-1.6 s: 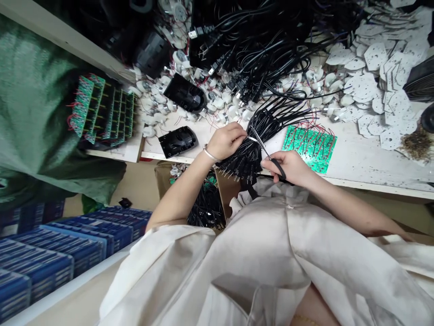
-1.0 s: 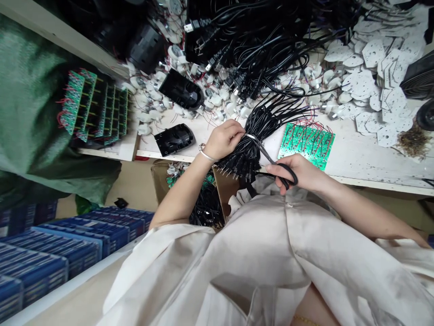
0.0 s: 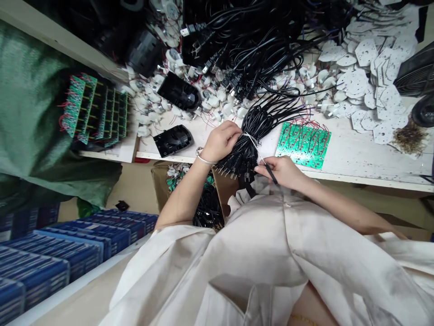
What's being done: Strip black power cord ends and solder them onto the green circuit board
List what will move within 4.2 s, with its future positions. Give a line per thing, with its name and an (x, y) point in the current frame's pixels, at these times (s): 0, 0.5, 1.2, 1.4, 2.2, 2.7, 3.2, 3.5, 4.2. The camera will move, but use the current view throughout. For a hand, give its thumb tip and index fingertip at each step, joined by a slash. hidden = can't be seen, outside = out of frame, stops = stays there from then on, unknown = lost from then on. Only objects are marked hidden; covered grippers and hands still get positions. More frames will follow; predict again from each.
black-handled scissors: (265, 164) (258, 149) (253, 139) (254, 140) (253, 138) (262, 140) (261, 137) (259, 138) (263, 140)
bundle of black power cords: (252, 136) (254, 132) (253, 127) (253, 127) (254, 127) (260, 129) stops
left hand: (239, 133)/(243, 134) (240, 137)/(242, 135) (243, 141)/(245, 133) (243, 141)/(246, 134) (244, 142)/(247, 134) (251, 142)/(253, 134) (250, 140)/(254, 133) (249, 141)/(254, 135) (250, 130)/(251, 132)
right hand: (255, 168)/(261, 171) (249, 158)/(255, 148) (242, 144)/(254, 142) (240, 148)/(253, 143) (250, 149)/(254, 141) (262, 151)/(259, 142) (250, 144)/(254, 141) (247, 143)/(258, 146) (248, 147)/(258, 146)

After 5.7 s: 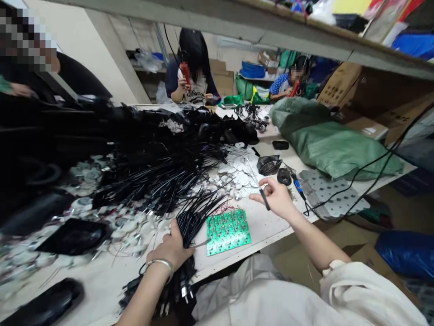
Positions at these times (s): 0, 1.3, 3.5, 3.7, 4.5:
black-handled scissors: (264, 197) (417, 106) hidden hidden hidden
bundle of black power cords: (184, 234) (177, 182) stops
green circuit board with red wires: (228, 232) (228, 232) (236, 236) (236, 239) (236, 235)
blue soldering iron: (298, 186) (298, 186) (310, 208) (285, 224) (282, 231)
black power cord: hidden (188, 242) (179, 248) (179, 248) (174, 246)
black power cord: hidden (200, 224) (182, 243) stops
left hand: (192, 244)/(171, 220) (194, 208)/(188, 204) (223, 262)/(229, 253) (223, 263)/(228, 254) (210, 241)/(212, 234)
right hand: (246, 198)/(256, 190) (382, 125)/(403, 110) (311, 208)/(309, 203) (280, 224)/(278, 218) (274, 231)/(274, 225)

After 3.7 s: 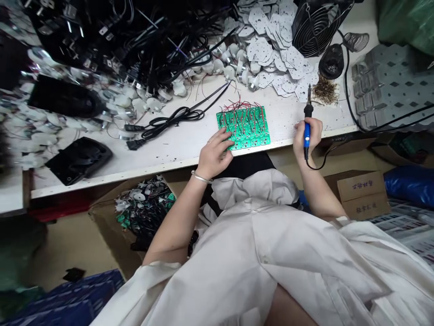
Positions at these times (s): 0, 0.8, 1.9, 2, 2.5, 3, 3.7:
blue soldering iron: (307, 125) (303, 130) (345, 119) (345, 118) (347, 122) (242, 134) (251, 146)
black power cord: (172, 121) (164, 115) (173, 118) (174, 118) (169, 123) (166, 127) (162, 132)
left hand: (228, 149)/(234, 143) (212, 123)/(213, 116) (223, 126)/(227, 123) (227, 127)/(229, 124) (226, 133)/(225, 136) (225, 138)/(225, 141) (230, 146)/(234, 147)
right hand: (302, 123)/(301, 117) (293, 127)/(293, 122) (353, 98)/(341, 103) (351, 98)/(341, 103) (352, 102)/(343, 103) (227, 138)/(227, 132) (236, 144)/(235, 143)

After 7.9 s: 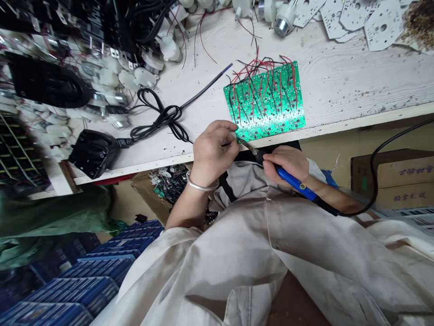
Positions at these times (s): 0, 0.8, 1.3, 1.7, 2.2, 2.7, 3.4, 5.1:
blue soldering iron: hidden (308, 128) (307, 131) (307, 131) (310, 133) (308, 133) (256, 134) hidden
black power cord: (164, 121) (165, 122) (164, 123) (163, 124) (142, 139) stops
black power cord: (171, 111) (171, 111) (171, 111) (171, 111) (160, 109) (160, 120) (161, 121) (163, 128)
left hand: (232, 142)/(234, 146) (233, 142)/(234, 145) (233, 141)/(234, 146) (233, 140)/(231, 141) (181, 114)/(183, 113) (211, 103)/(213, 105) (232, 123)/(240, 118) (231, 125)/(231, 128)

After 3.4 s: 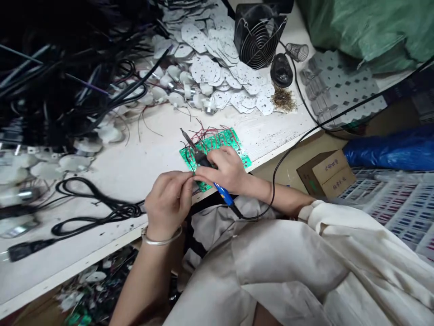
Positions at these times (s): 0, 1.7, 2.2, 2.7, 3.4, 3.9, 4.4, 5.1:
blue soldering iron: (216, 181) hidden (248, 191) (251, 190) (251, 192) (249, 193) (253, 182) (257, 168)
left hand: (191, 181)/(197, 175) (190, 181)/(191, 184) (190, 181)/(192, 184) (189, 181)/(192, 184) (196, 182)/(199, 183) stops

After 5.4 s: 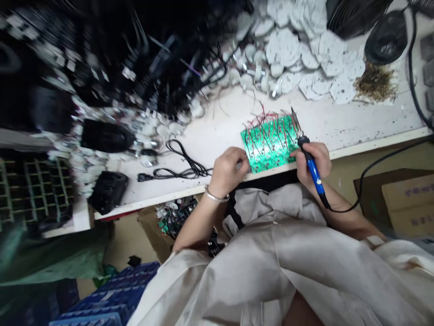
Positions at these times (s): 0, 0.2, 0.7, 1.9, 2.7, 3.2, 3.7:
blue soldering iron: (310, 163) (309, 163) (311, 160) (307, 160) (278, 172) (292, 171) hidden
black power cord: hidden hidden (196, 109) (186, 147) (186, 150) (178, 148) (177, 148)
left hand: (244, 161)/(247, 164) (239, 147)/(239, 147) (201, 118)/(204, 104) (252, 161)/(251, 159) (253, 166)/(255, 163) (237, 143)/(237, 147) (239, 145)/(239, 148)
right hand: (297, 156)/(303, 146) (295, 154)/(301, 146) (299, 152)/(304, 144) (298, 155)/(299, 145) (259, 170)/(259, 164) (277, 162)/(272, 157) unknown

